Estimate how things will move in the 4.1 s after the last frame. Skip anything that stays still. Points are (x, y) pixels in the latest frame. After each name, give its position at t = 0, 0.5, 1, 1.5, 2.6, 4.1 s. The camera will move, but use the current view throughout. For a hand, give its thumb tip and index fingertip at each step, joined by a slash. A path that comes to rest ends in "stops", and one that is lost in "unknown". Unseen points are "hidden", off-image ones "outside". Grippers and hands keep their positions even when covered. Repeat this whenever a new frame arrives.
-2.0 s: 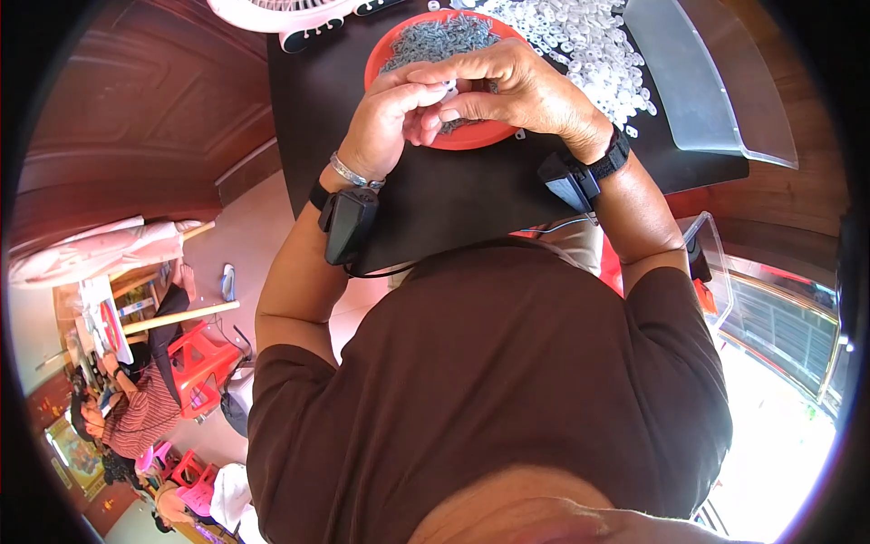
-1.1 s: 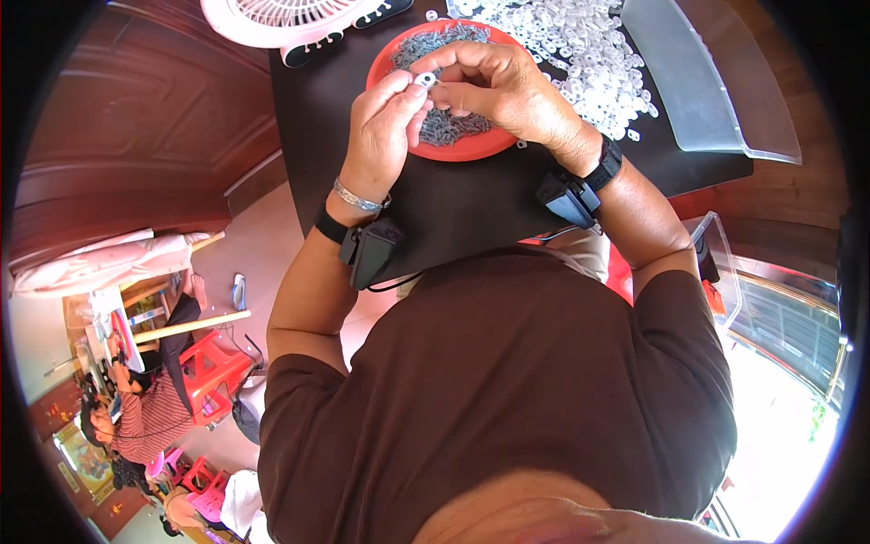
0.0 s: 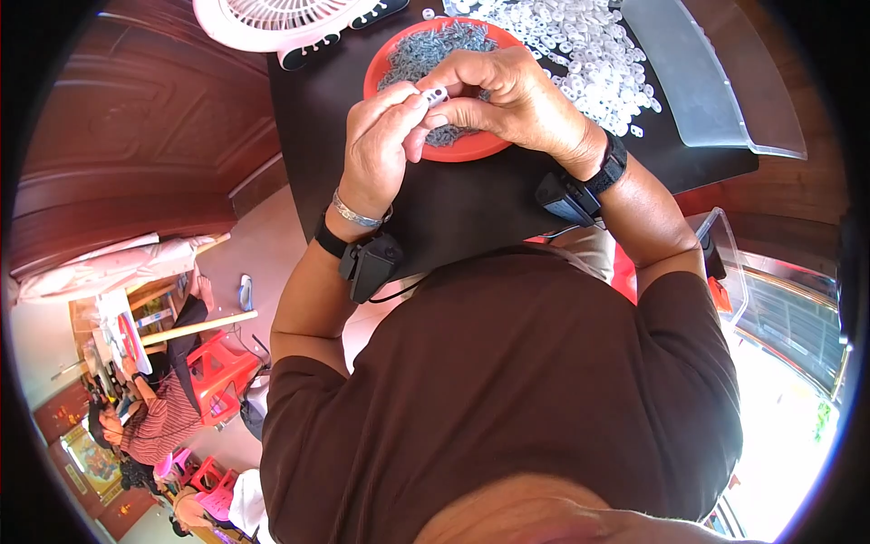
left hand: (415, 96)/(437, 113) (420, 101)/(429, 131) (412, 100)/(433, 123) (405, 86)/(424, 107) (412, 84)/(432, 90) (415, 93)/(428, 112)
right hand: (437, 123)/(422, 93) (437, 129)/(432, 103) (433, 114)/(437, 100) (434, 109)/(419, 84) (437, 108)/(417, 70) outside

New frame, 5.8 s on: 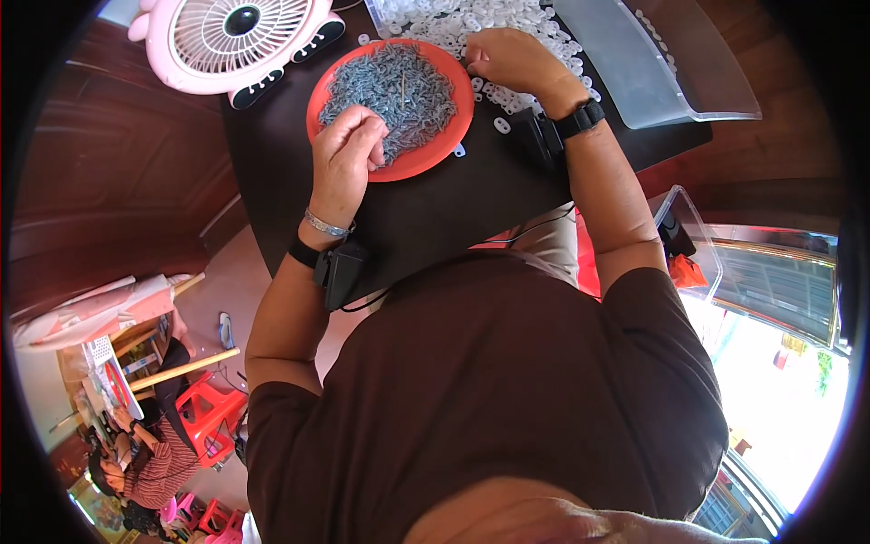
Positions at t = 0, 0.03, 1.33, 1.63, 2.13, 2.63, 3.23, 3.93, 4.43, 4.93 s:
left hand: (375, 120)/(385, 135) (375, 120)/(385, 135) (389, 119)/(395, 132) (375, 112)/(387, 126) (368, 113)/(381, 125) (382, 118)/(384, 132) (387, 123)/(388, 137) (390, 130)/(383, 141) (384, 126)/(386, 137) (384, 125)/(384, 145)
right hand: (473, 62)/(473, 58) (474, 61)/(474, 58) (398, 114)/(385, 105) (421, 130)/(414, 116) (398, 112)/(407, 103) (396, 89)/(413, 104) (395, 104)/(392, 110) (395, 118)/(403, 112) (408, 84)/(403, 85) (390, 112)/(401, 107)

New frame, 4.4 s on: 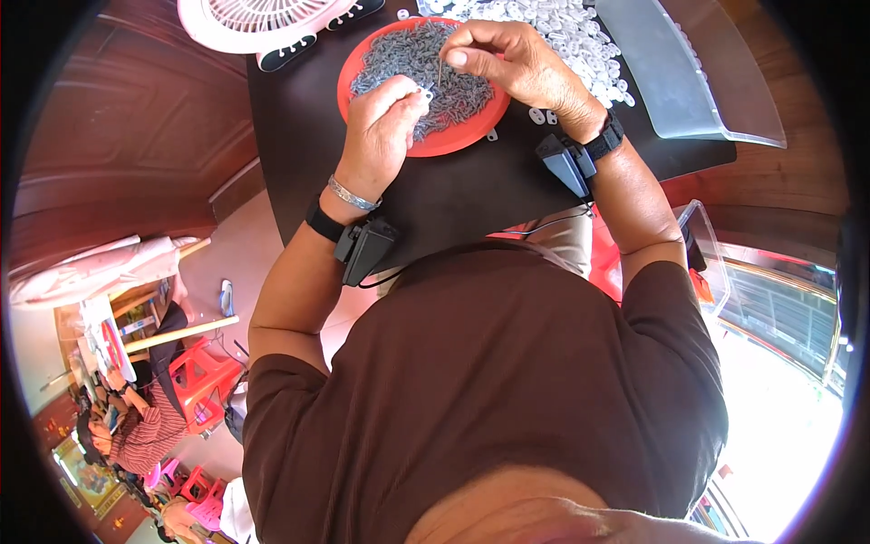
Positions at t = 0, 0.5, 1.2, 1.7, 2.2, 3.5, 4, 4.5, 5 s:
small white plastic cover piece: hidden hidden hidden hidden (454, 37) (421, 78) (418, 81) (423, 87) (424, 92)
left hand: (421, 100)/(422, 112) (421, 99)/(419, 119) (409, 94)/(412, 115) (410, 94)/(413, 115) (417, 95)/(420, 113) (412, 93)/(418, 112) (408, 84)/(424, 100) (410, 83)/(427, 101) (405, 90)/(428, 112)
right hand: (451, 61)/(445, 62) (430, 87)/(440, 83) (527, 25)/(536, 25) (527, 36)/(533, 36) (468, 32)/(453, 26) (435, 81)/(427, 71) (426, 105)/(418, 78) (423, 109)/(415, 77) (424, 111)/(422, 96)

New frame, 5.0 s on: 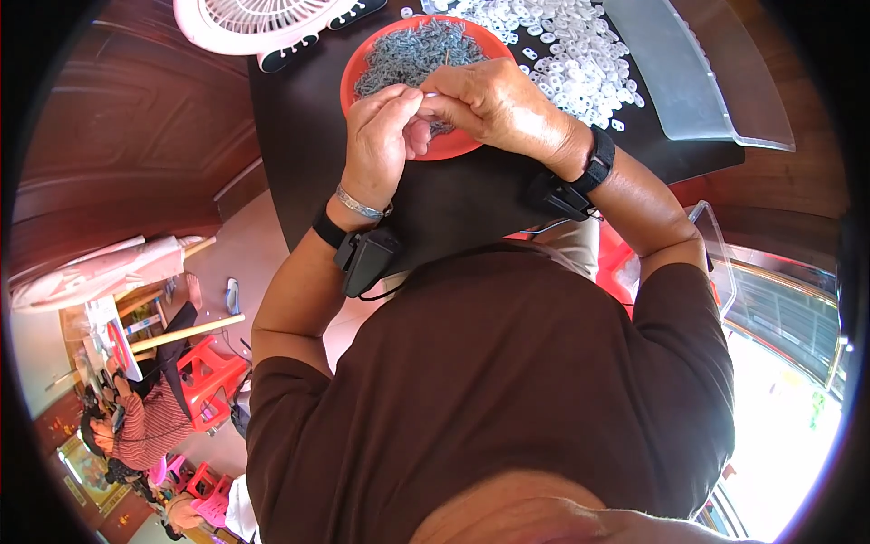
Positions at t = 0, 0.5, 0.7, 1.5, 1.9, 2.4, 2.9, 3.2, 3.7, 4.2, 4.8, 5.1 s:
small white plastic base piece: (430, 95) (425, 92) (429, 91) (508, 38) hidden hidden hidden hidden hidden hidden hidden hidden
small white plastic cover piece: (430, 94) (425, 90) (429, 89) (508, 38) hidden hidden hidden hidden hidden hidden hidden hidden
small white plastic base piece: hidden hidden hidden hidden hidden hidden (451, 71) (422, 84) (395, 82) (396, 83) (415, 89) (416, 90)
left hand: (410, 91)/(434, 114) (399, 83)/(428, 89) (406, 86)/(430, 92) (405, 86)/(428, 93) (418, 88)/(437, 100) (424, 93)/(441, 106) (420, 88)/(432, 98) (415, 84)/(420, 99) (385, 83)/(399, 93) (389, 84)/(400, 98) (411, 91)/(416, 108) (414, 92)/(416, 109)
right hand: (429, 113)/(428, 98) (425, 112)/(407, 77) (427, 115)/(409, 78) (491, 38)/(492, 15) (649, 6)/outside (532, 50)/(538, 48) (456, 66)/(448, 60) (413, 79)/(412, 78) (437, 121)/(429, 107) (423, 97)/(438, 86) (416, 60)/(425, 82) (410, 69)/(427, 88)

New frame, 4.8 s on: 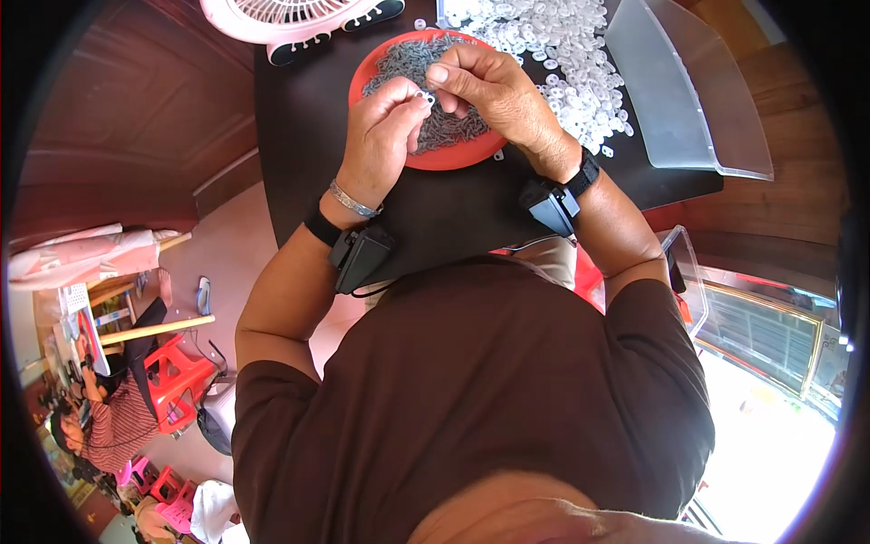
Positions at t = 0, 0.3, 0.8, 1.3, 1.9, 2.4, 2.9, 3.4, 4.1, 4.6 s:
small white plastic base piece: (427, 99) (427, 100) (428, 105) (426, 102) (424, 98) (428, 100) (428, 99) (404, 87) (416, 98) (414, 87)
small white plastic cover piece: hidden hidden hidden hidden hidden hidden (440, 60) (427, 75) (417, 78) (414, 85)
left hand: (423, 100)/(425, 118) (426, 102)/(425, 118) (423, 106)/(425, 122) (426, 109)/(429, 123) (417, 95)/(418, 120) (423, 100)/(424, 121) (420, 100)/(431, 115) (396, 88)/(410, 103) (412, 98)/(419, 114) (408, 94)/(420, 107)
right hand: (434, 71)/(436, 93) (427, 79)/(438, 100) (424, 89)/(439, 106) (423, 96)/(440, 100) (533, 83)/(526, 76) (526, 81)/(528, 82) (451, 52)/(441, 46) (439, 74)/(431, 71) (435, 79)/(425, 68) (425, 100)/(417, 81)

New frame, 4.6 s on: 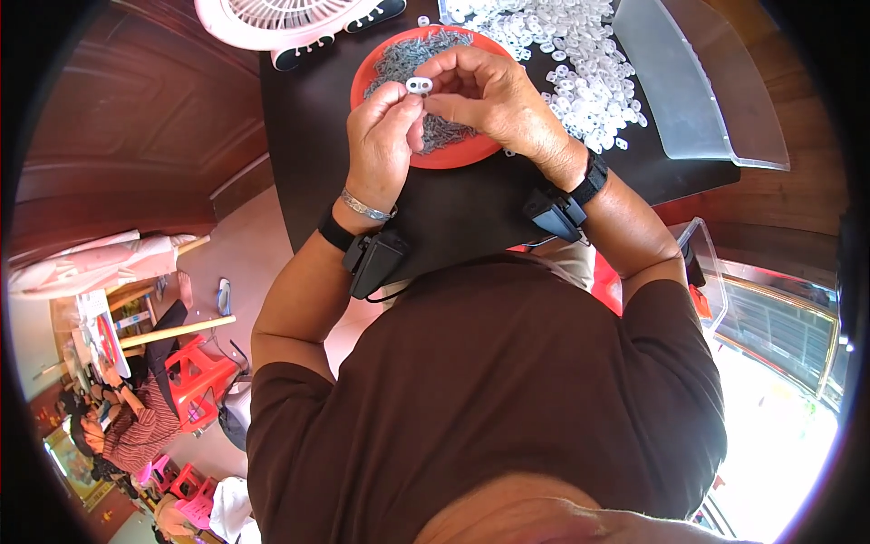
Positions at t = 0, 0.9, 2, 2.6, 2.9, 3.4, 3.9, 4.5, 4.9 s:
small white plastic base piece: hidden hidden hidden hidden hidden (443, 94) (427, 94) (416, 90) (429, 94)
left hand: (413, 94)/(427, 106) (406, 95)/(425, 101) (417, 93)/(433, 114) (431, 101)/(440, 121) (422, 98)/(437, 115) (429, 94)/(452, 118) (425, 95)/(432, 108) (413, 92)/(423, 104) (425, 92)/(432, 111)
right hand: (431, 99)/(421, 80) (419, 125)/(415, 91) (715, 18)/(729, 8) (530, 100)/(531, 94) (537, 89)/(541, 86) (454, 91)/(455, 87) (444, 92)/(440, 85) (448, 107)/(441, 101) (447, 78)/(442, 84)

